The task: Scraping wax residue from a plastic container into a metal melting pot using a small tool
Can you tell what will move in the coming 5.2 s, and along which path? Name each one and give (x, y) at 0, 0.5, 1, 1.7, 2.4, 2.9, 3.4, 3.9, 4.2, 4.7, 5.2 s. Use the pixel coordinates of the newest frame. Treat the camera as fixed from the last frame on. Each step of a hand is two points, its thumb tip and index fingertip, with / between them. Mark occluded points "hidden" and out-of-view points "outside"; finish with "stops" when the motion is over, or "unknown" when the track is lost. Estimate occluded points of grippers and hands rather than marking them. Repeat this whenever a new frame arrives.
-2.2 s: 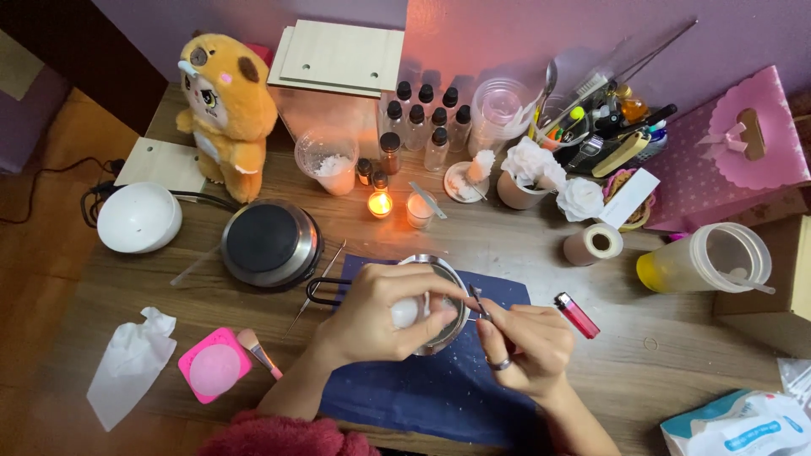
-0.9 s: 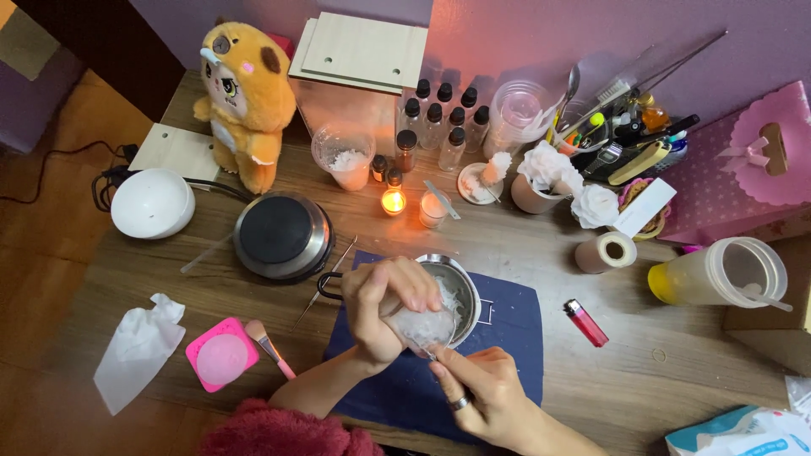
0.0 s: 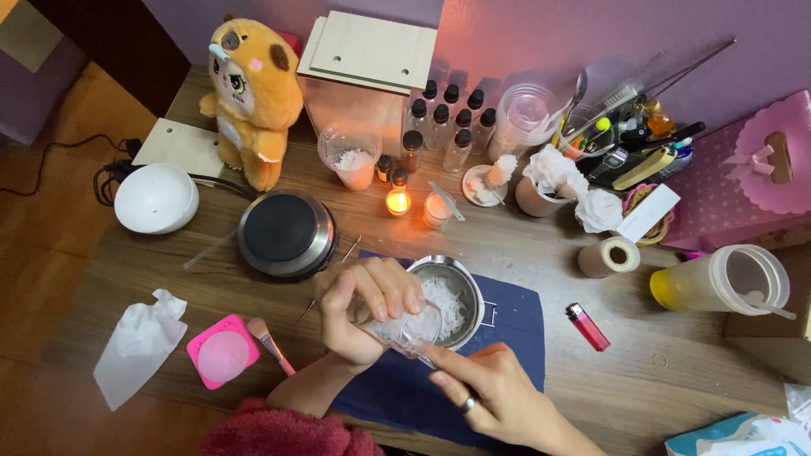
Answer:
small clear wax container: (399, 320) (412, 324) (409, 311) (354, 282) (424, 304) (419, 291) (400, 289) (407, 304) (417, 311) (424, 312) (412, 313)
small metal scraping tool: (419, 353) (427, 346) (413, 336) (443, 328) (478, 310) (508, 315) (420, 330) (426, 330) (433, 331) (431, 330) (416, 331)
left hand: (349, 277)/(380, 320) (371, 271)/(398, 313) (361, 259)/(386, 301) (288, 239)/(318, 270) (465, 285)/(474, 291) (462, 294)/(469, 274) (374, 229)/(394, 263) (381, 249)/(409, 286) (401, 248)/(424, 293) (411, 248)/(432, 292) (370, 249)/(393, 296)
right hand: (436, 378)/(415, 348) (442, 366)/(426, 341) (420, 350)/(403, 353) (449, 346)/(437, 334) (494, 326)/(484, 309) (522, 330)/(505, 314) (445, 355)/(432, 322) (449, 356)/(440, 326) (456, 361)/(446, 329) (442, 351)/(433, 326) (427, 343)/(416, 321)

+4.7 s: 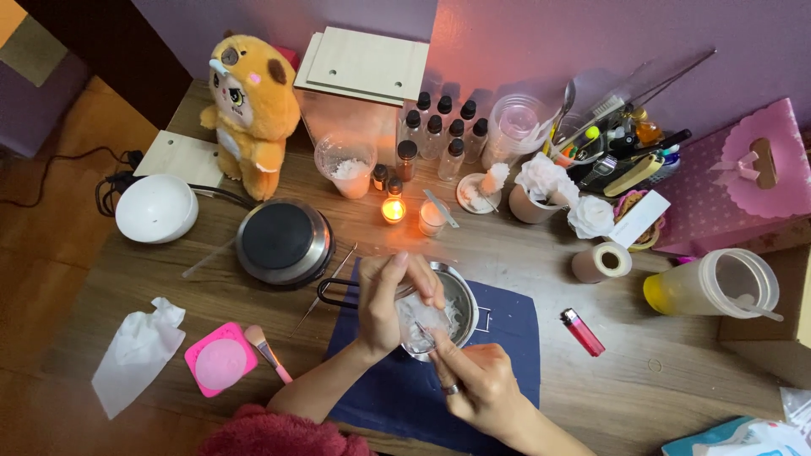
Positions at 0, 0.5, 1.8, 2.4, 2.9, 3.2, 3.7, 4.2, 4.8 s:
small clear wax container: (418, 317) (407, 318) (418, 313) (423, 324) (372, 284) (407, 306) (421, 317) stops
small metal scraping tool: (427, 336) (412, 336) (470, 317) (511, 321) (435, 336) (427, 337) (427, 340) (426, 341) (420, 340)
left hand: (405, 254)/(426, 298) (365, 256)/(388, 301) (462, 300)/(462, 304) (454, 342)/(449, 323) (337, 223)/(352, 243) (384, 242)/(400, 279) (394, 254)/(418, 296) (390, 255)/(420, 298) (377, 261)/(404, 306)
right hand: (437, 357)/(429, 331) (422, 349)/(411, 327) (476, 327)/(473, 304) (531, 331)/(526, 313) (461, 368)/(452, 333) (448, 361)/(435, 330) (447, 369)/(439, 339) (441, 361)/(435, 336) (439, 355)/(426, 332)

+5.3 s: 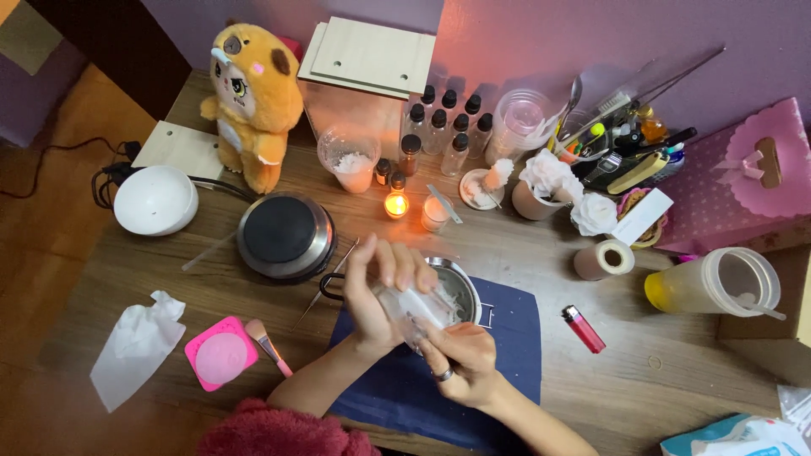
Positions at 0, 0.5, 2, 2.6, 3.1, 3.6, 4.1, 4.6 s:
small clear wax container: (414, 310) (398, 300) (428, 319) (395, 283) (421, 308) (426, 309) (431, 313) (423, 308)
small metal scraping tool: (418, 331) (462, 323) (499, 299) (424, 326) (430, 336) (426, 333) (428, 331) (422, 325)
left hand: (372, 237)/(385, 285) (397, 260)/(410, 278) (456, 331)/(453, 324) (372, 219)/(373, 246) (403, 251)/(414, 291) (392, 251)/(417, 290) (390, 253)/(419, 295) (375, 247)/(400, 287)
right hand: (425, 342)/(414, 320) (472, 333)/(471, 313) (510, 316)/(509, 297) (444, 349)/(437, 320) (445, 357)/(439, 331) (442, 355)/(437, 330) (446, 348)/(434, 323) (432, 337)/(421, 316)

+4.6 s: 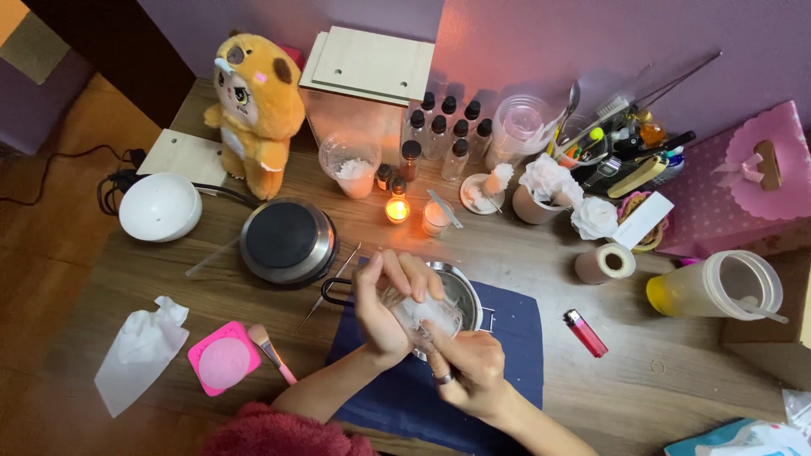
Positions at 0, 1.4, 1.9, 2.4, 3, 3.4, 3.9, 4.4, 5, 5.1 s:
small clear wax container: (424, 317) (439, 308) (430, 319) (421, 248) (419, 280) (422, 295) (429, 315) (435, 313) (433, 305) (434, 306)
small metal scraping tool: (423, 333) (486, 318) (498, 317) (471, 309) (441, 319) (434, 327) (434, 340) (434, 336) (429, 326) (429, 327)
left hand: (377, 257)/(401, 296) (489, 299)/(457, 306) (465, 323)/(432, 328) (394, 219)/(400, 220) (392, 225)/(415, 239) (404, 252)/(420, 269) (411, 266)/(430, 290) (415, 269)/(436, 292) (406, 264)/(427, 284) (404, 266)/(426, 284)
right hand: (434, 345)/(423, 325) (512, 336)/(497, 313) (519, 343)/(514, 318) (502, 351)/(486, 311) (466, 354)/(448, 316) (452, 354)/(439, 323) (474, 368)/(446, 333) (452, 362)/(443, 333) (438, 337)/(429, 319) (437, 339)/(425, 319)

